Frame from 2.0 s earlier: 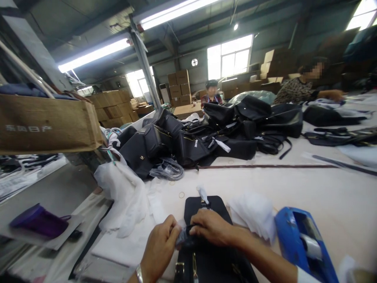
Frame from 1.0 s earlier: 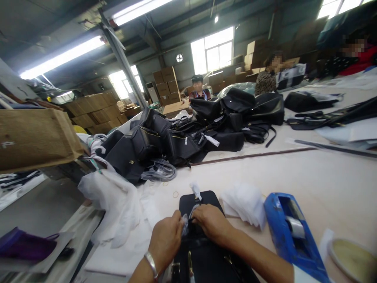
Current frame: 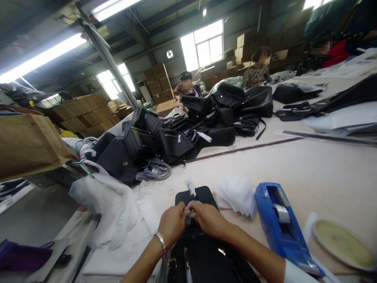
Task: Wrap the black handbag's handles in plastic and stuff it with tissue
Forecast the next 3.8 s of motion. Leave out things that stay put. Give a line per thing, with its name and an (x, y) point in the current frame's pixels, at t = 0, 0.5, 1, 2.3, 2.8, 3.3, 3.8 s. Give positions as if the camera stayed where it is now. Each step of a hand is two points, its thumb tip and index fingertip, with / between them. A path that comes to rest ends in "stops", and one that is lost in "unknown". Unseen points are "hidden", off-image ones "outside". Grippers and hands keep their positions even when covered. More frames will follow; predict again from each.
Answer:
black handbag: (203, 242) (202, 250) (201, 252) (205, 247) stops
plastic-wrapped bag straps: (187, 215) (169, 253) (161, 269) (174, 258) (178, 256) (180, 251) (184, 241)
left hand: (186, 210)/(185, 217) (177, 223)/(177, 229) outside (174, 243)/(174, 262) (179, 242)/(186, 251) (185, 240)/(186, 247) (188, 233)/(187, 243)
right hand: (194, 216)/(188, 209) (188, 222)/(187, 222) (187, 228)/(184, 227) (192, 228)/(190, 229) (191, 228)/(189, 229) (193, 229)/(190, 230) (192, 235)/(187, 232)

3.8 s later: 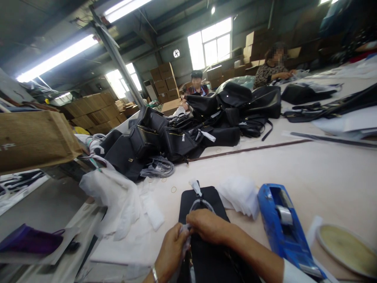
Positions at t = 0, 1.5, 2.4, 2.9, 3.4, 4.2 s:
plastic-wrapped bag straps: (186, 236) (194, 222) (194, 226) (195, 234) (196, 234) (196, 242)
left hand: (190, 228)/(188, 238) (189, 229)/(190, 215) (193, 234)/(196, 232) (196, 237)/(198, 224) (185, 250)/(191, 242) (198, 260)/(199, 247)
right hand: (194, 230)/(189, 228) (203, 208)/(202, 214) (210, 219)/(208, 221) (213, 218)/(212, 221) (215, 232)/(213, 235) (212, 244)/(205, 242)

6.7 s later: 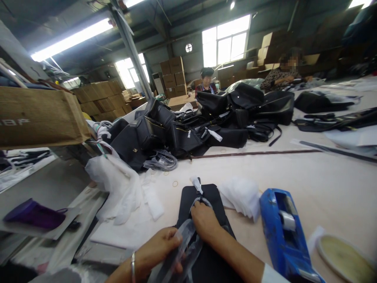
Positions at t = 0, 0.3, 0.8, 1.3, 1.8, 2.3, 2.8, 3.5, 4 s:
black handbag: (206, 242) (205, 241) (204, 239) (204, 240) (205, 241) (202, 233) (204, 232) (199, 223) (200, 237)
plastic-wrapped bag straps: (184, 244) (192, 237) (192, 235) (191, 235) (189, 238) (195, 229) (193, 233) (183, 230) (163, 191)
left hand: (186, 237)/(185, 246) (194, 258)/(196, 256) (192, 249)/(191, 252) (192, 250)/(191, 256) (182, 260)/(182, 266) (194, 255)/(193, 256) (190, 264)/(192, 256) (179, 272)/(179, 261) (148, 221)/(146, 243)
right hand: (197, 214)/(193, 214) (201, 211)/(198, 211) (208, 235)/(204, 235) (212, 221)/(210, 224) (214, 220)/(207, 218) (213, 213)/(207, 213) (202, 212)/(198, 214) (199, 218)/(186, 208) (188, 213)/(184, 204)

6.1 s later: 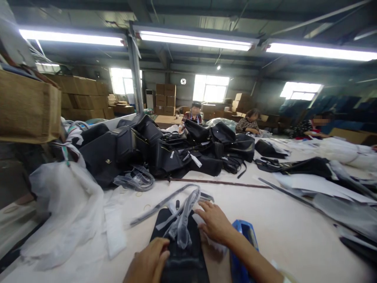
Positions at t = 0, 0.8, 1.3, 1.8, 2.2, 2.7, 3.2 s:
white tissue sheet: (203, 220) (202, 223) (203, 222) (202, 226) (196, 223) (187, 218) outside
right hand: (202, 226)/(194, 211) (204, 227)/(197, 211) (204, 226)/(195, 211) (204, 224)/(198, 214) (203, 222)/(199, 214) (205, 207)/(199, 196) (149, 267)/(152, 247)

